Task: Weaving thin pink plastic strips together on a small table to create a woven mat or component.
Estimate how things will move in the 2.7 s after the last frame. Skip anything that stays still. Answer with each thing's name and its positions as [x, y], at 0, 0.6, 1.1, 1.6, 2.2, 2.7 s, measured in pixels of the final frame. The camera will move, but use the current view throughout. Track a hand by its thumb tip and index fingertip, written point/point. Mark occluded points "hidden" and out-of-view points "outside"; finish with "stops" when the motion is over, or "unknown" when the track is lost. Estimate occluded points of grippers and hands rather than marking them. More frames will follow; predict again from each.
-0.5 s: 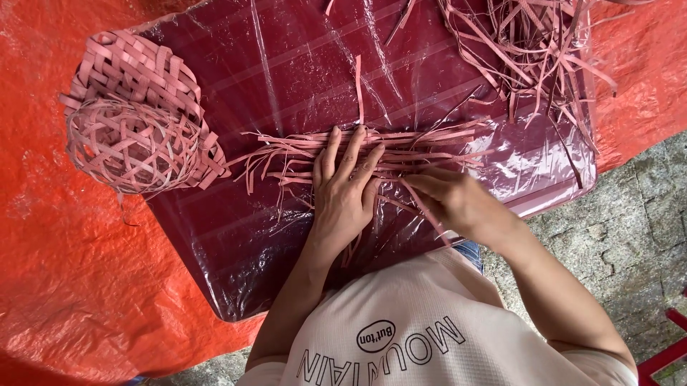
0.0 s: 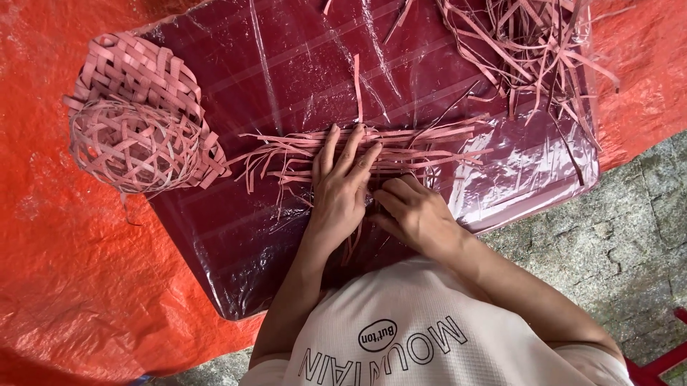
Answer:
thin pink plastic strip: hidden hidden [378, 194] [379, 197] [431, 182] [409, 169]
left hand: [365, 172]/[381, 148] [355, 181]/[381, 146] [351, 184]/[378, 147] stops
right hand: [376, 217]/[375, 197] [378, 219]/[373, 190] [393, 208]/[380, 187] [391, 209]/[392, 197] [392, 198]/[391, 194] [385, 199]/[374, 195]

